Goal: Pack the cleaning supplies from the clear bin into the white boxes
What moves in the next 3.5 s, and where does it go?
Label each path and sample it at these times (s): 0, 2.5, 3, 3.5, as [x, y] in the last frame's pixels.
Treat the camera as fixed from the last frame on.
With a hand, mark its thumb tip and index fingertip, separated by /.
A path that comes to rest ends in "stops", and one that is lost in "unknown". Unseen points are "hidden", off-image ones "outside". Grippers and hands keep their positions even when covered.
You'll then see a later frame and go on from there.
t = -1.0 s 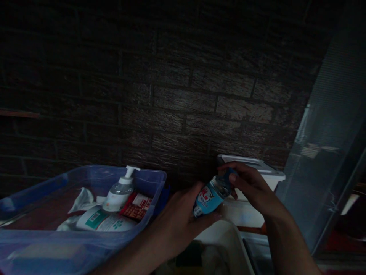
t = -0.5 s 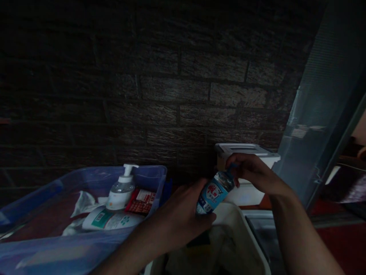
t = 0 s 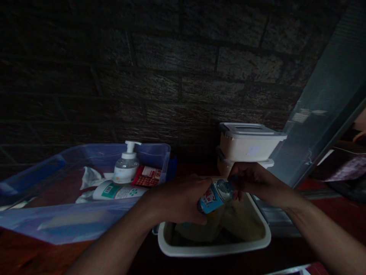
small bottle with blue label: [215, 196] hidden hidden [206, 222]
left hand: [207, 227]/[215, 201] [220, 233]/[207, 219] [204, 188]/[199, 195] [198, 174]/[198, 181]

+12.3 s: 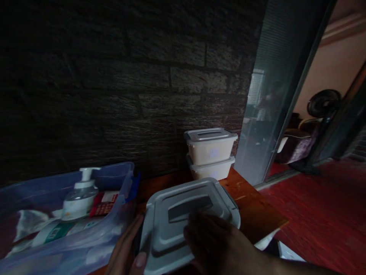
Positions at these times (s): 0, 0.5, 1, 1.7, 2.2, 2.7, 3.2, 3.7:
white plastic storage box: hidden hidden [192, 238] [196, 233] [201, 231] [198, 233] [196, 233] [194, 233]
right hand: [189, 263]/[184, 235] [233, 189]/[230, 181] [224, 193]/[218, 198] [218, 195]/[220, 203] [216, 194]/[223, 208] [215, 193]/[221, 203] [215, 192]/[220, 202] [215, 191]/[218, 201]

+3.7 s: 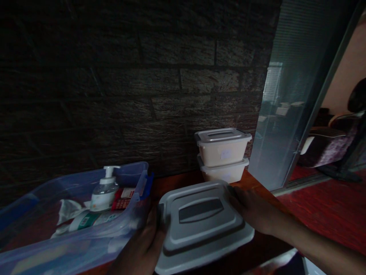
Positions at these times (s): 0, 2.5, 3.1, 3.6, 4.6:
white plastic storage box: [205, 235] [249, 219] [253, 216] stops
grey box lid with dark handle: [201, 212] [244, 189] [249, 190] stops
white box with grey lid and sticker: [223, 147] [223, 147] [221, 147] [220, 146] [178, 249]
right hand: [227, 194]/[230, 205] [267, 172]/[267, 179] [242, 132]/[243, 134] [241, 133]/[242, 134] [234, 225]/[229, 186]

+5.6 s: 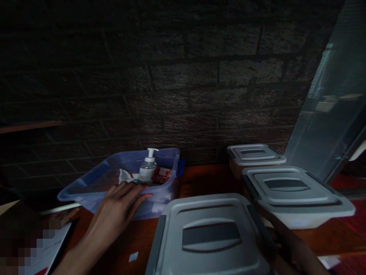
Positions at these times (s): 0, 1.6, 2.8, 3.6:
white box with grey lid and sticker: [212, 241] [213, 212] [216, 215] [211, 214]
left hand: [148, 198]/[148, 192] [176, 223]/[182, 208] [174, 209]/[171, 193] [175, 210]/[172, 193]
right hand: [262, 245]/[253, 207] [297, 220]/[278, 207] [250, 202]/[244, 193] [246, 201]/[241, 188]

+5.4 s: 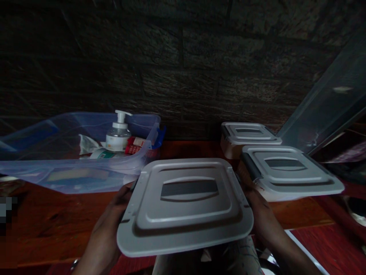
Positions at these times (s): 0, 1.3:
left hand: [138, 195]/[145, 190] [143, 247]/[148, 207]
right hand: [242, 186]/[233, 195] [239, 243]/[235, 212]

